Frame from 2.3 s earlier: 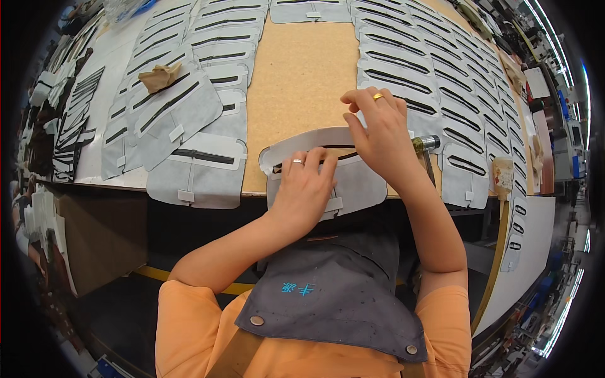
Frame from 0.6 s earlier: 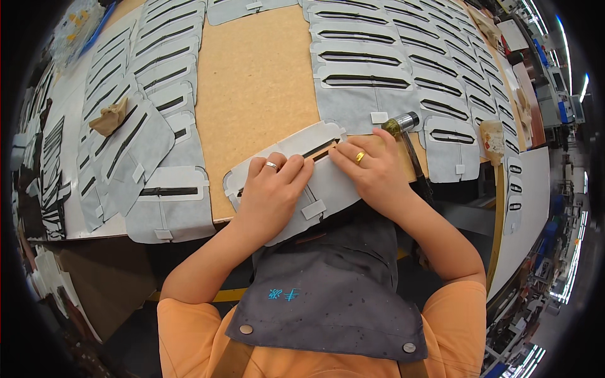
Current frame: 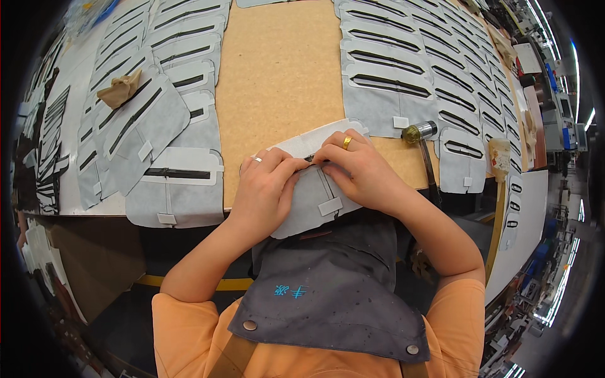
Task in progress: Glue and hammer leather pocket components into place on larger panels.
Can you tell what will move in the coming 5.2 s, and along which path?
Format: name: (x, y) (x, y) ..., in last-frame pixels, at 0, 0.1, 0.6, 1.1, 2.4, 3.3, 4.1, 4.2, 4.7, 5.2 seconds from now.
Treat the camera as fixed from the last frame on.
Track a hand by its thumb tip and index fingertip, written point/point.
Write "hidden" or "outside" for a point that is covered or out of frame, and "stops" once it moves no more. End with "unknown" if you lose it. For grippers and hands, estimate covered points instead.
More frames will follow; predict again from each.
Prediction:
grey and black slotted leather panel: (310, 180) (310, 179) (310, 179) (309, 178) (309, 178) (291, 130) (305, 160) (306, 159) (294, 145) (291, 146)
left hand: (293, 176)/(304, 166) (293, 177)/(304, 167) (289, 185)/(308, 166) (288, 185)/(307, 166) (279, 195)/(287, 179) (295, 174)/(293, 161) (282, 200)/(293, 175) (283, 199)/(294, 174) (316, 178)/(318, 157) (326, 160)/(339, 145)
right hand: (327, 170)/(319, 160) (328, 171)/(320, 165) (334, 180)/(322, 167) (338, 175)/(329, 158) (349, 171)/(337, 155) (419, 158)/(419, 143) (323, 204)/(306, 179) (333, 194)/(319, 171) (364, 155)/(362, 144) (360, 152)/(353, 139)

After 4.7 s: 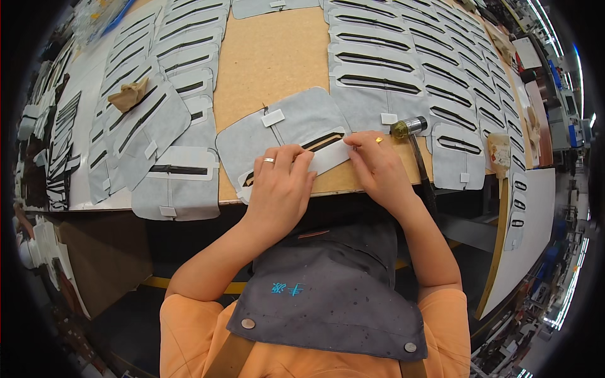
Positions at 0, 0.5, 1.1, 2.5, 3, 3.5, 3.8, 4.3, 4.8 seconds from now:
left hand: (307, 176)/(308, 155) (317, 158)/(330, 144) (315, 162)/(335, 143) (296, 175)/(302, 162) (280, 181)/(289, 170) (279, 186)/(289, 174) (278, 189)/(292, 171) (277, 189)/(291, 167) (264, 198)/(270, 181)
right hand: (354, 153)/(350, 141) (350, 150)/(343, 138) (349, 141)/(347, 134) (322, 170)/(315, 155) (311, 171)/(300, 163) (315, 176)/(304, 170) (318, 179)/(306, 169) (324, 174)/(312, 156) (303, 189)/(290, 178)

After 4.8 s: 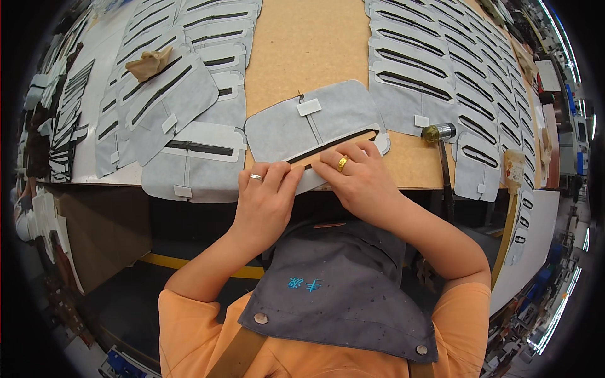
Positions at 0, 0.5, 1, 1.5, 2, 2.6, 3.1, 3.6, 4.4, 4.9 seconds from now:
grey and black slotted leather panel: (317, 137) (320, 136) (335, 135) (330, 135) (331, 134) (332, 133) (329, 135) (334, 161) (326, 141) (364, 141)
yellow-tipped mallet with black handle: (441, 140) (441, 140) (442, 141) (401, 145) (389, 148) (355, 142) (412, 125) (446, 130) stops
translucent glue squeeze bottle: (513, 169) (513, 169) (513, 169) (513, 169) (513, 169) (513, 169) (513, 169) (513, 169) (508, 161) (534, 182)
left hand: (288, 185)/(298, 168) (276, 195)/(284, 180) (333, 206)/(347, 186) (334, 202)/(346, 180) (338, 190)/(342, 157) (336, 190)/(337, 161) (322, 198)/(327, 170) (258, 130)/(265, 121) (278, 89)/(292, 97) (250, 168)/(269, 157)
right hand: (330, 180)/(320, 167) (339, 186)/(323, 168) (448, 183)/(454, 171) (404, 207)/(412, 165) (393, 196)/(405, 160) (381, 195)/(374, 153) (415, 179)/(424, 142) (406, 151)/(405, 143) (510, 165)/(511, 169) (542, 191)/(527, 167)

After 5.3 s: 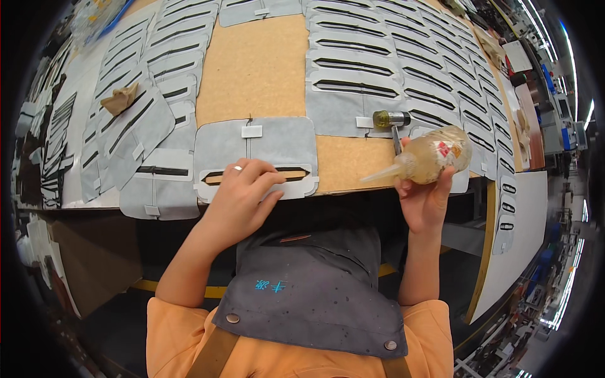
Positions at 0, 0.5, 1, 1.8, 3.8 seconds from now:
translucent glue squeeze bottle: (431, 157) (393, 173) (381, 197) (422, 168) (411, 186)
left hand: (275, 198)/(277, 184) (290, 190)/(290, 181) (290, 187)/(289, 181) (290, 185)/(289, 183) (284, 186)/(285, 179)
right hand: (455, 166)/(420, 139) (375, 193)/(389, 157) (351, 217)/(388, 166) (421, 196)/(415, 139) (428, 207)/(402, 159)

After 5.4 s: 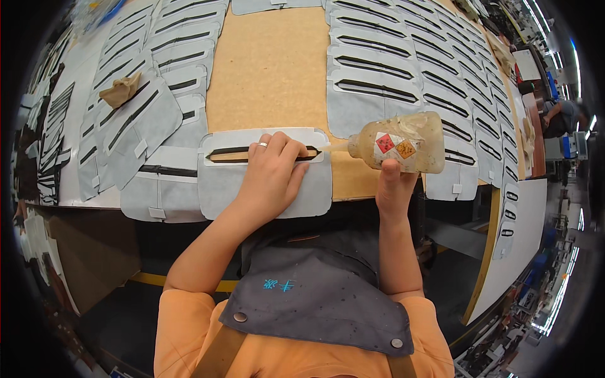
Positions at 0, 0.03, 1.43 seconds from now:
translucent glue squeeze bottle: (399, 144) (397, 143) (391, 183)
right hand: (385, 162)/(396, 129) (384, 161)/(395, 129) (344, 208)/(389, 148)

